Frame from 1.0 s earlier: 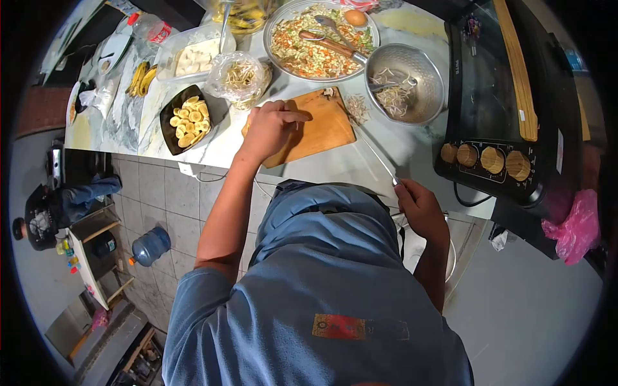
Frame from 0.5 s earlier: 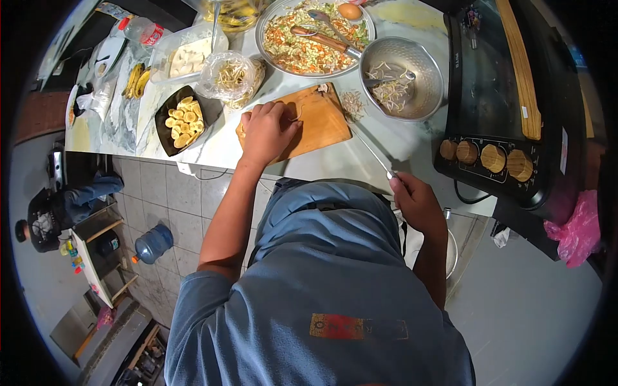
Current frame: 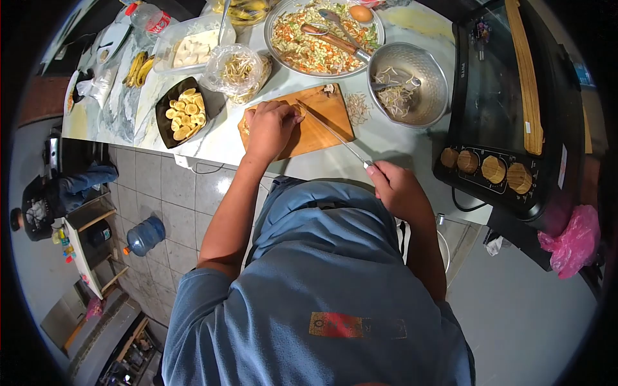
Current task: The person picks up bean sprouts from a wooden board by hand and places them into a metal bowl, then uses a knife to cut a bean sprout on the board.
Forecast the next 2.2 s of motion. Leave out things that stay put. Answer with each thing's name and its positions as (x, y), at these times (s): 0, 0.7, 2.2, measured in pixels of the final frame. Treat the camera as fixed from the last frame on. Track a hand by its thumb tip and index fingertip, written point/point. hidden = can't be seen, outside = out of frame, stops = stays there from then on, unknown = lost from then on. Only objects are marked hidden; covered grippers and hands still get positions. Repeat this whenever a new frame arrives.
long steel kitchen knife: (341, 139) (340, 139) (400, 164)
single bean sprout: (298, 110) (298, 111) (313, 110)
left hand: (299, 120)/(294, 116) (299, 119)/(293, 118) (309, 111)/(302, 110)
right hand: (371, 168)/(375, 179) (369, 169)/(373, 177) (416, 196)/(414, 202)

